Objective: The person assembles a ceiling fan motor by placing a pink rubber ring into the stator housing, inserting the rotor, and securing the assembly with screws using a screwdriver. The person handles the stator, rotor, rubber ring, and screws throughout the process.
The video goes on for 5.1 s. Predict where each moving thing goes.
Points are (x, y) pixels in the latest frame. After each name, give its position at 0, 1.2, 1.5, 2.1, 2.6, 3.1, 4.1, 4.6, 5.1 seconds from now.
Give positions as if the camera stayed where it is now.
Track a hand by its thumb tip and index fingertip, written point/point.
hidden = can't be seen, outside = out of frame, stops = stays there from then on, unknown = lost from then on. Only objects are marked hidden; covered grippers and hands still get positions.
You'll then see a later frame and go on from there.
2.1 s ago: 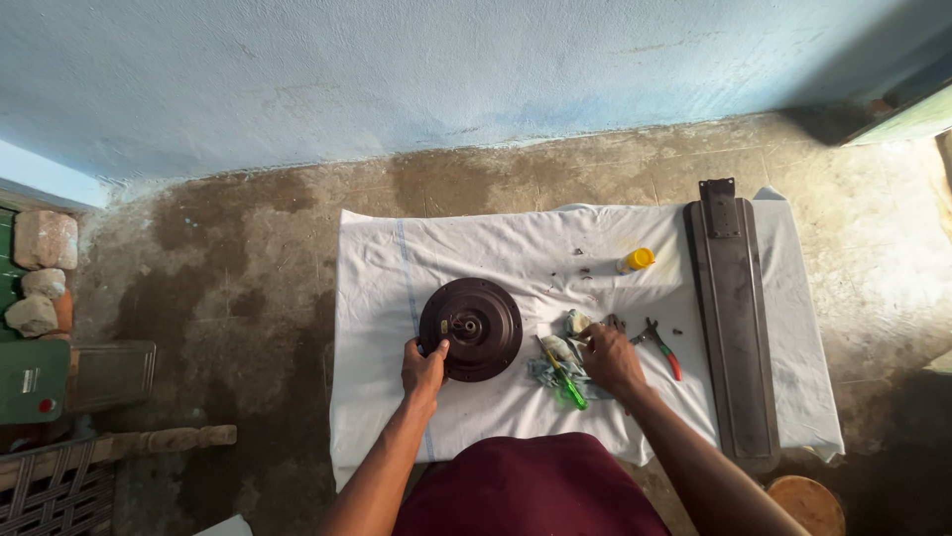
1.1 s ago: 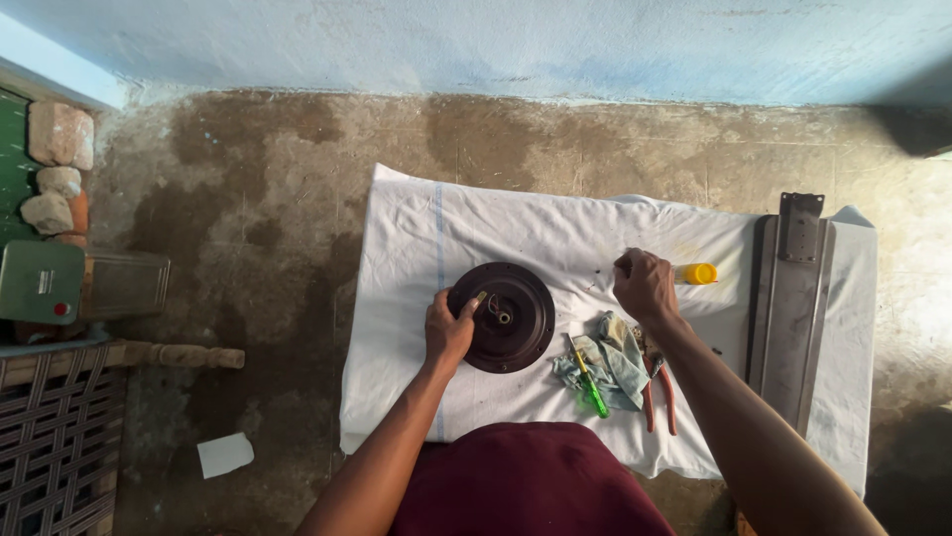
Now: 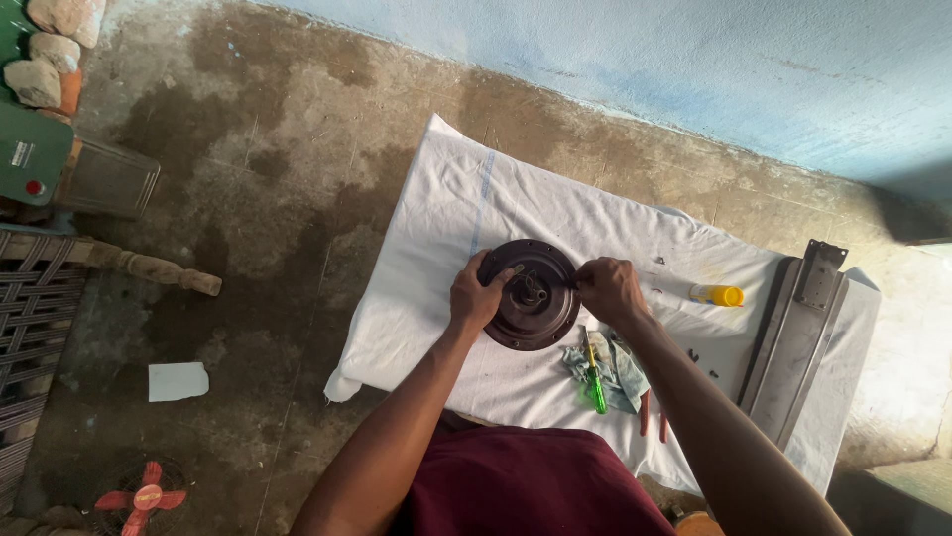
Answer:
green-handled screwdriver: (593, 372) (593, 372) (593, 372) (626, 335) (608, 290) (606, 289) (603, 296) stops
left hand: (511, 270)/(490, 252) (517, 269)/(497, 252) (518, 268)/(493, 248) (539, 277)/(487, 250) stops
right hand: (581, 281)/(575, 275) (572, 278)/(582, 292) (598, 337)/(611, 345) (624, 337)/(627, 329) (615, 293)/(610, 283) (612, 291)/(607, 284) (593, 291)/(618, 289) (593, 292)/(619, 282) (592, 305)/(614, 283)

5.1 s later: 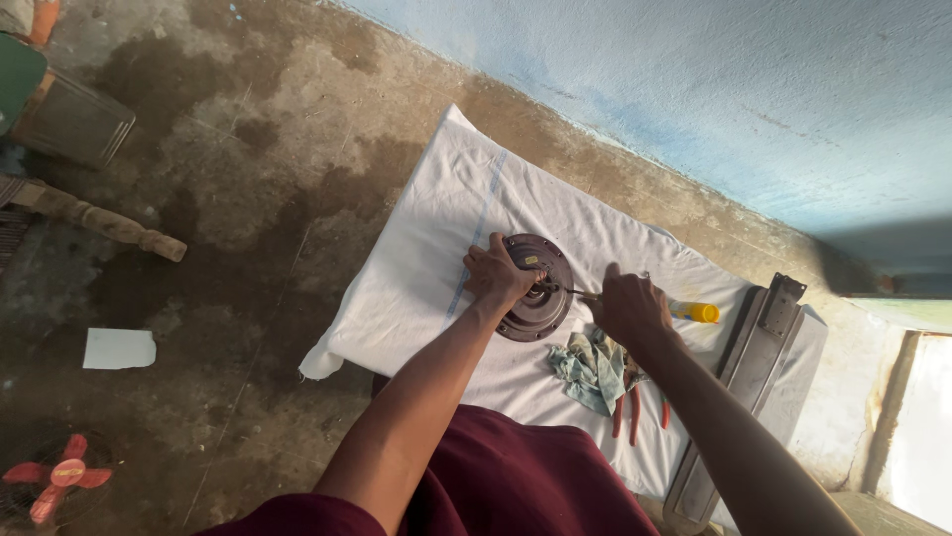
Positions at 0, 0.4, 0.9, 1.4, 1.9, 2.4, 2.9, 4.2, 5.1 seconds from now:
right hand: (589, 304)/(611, 286) (594, 288)/(613, 292) (592, 288)/(614, 298) (592, 291)/(615, 296) (603, 289)/(619, 294) (594, 291)/(617, 297) (589, 295)/(612, 294) (589, 293)/(613, 291) (600, 297)/(614, 290)

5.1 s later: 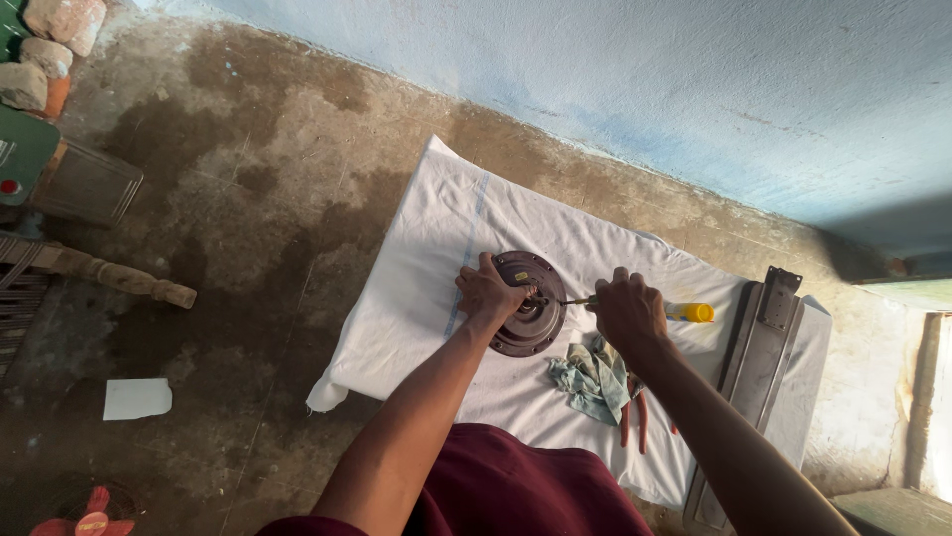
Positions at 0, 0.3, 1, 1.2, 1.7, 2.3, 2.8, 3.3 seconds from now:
green-handled screwdriver: (597, 302) (596, 303) (596, 302) (595, 303) (584, 309) (592, 322) (586, 311) (586, 309)
right hand: (590, 304)/(603, 296) (590, 311)/(599, 296) (590, 304)/(592, 300) (584, 309)/(588, 307) (590, 321)/(583, 306) (584, 324)/(587, 325) stops

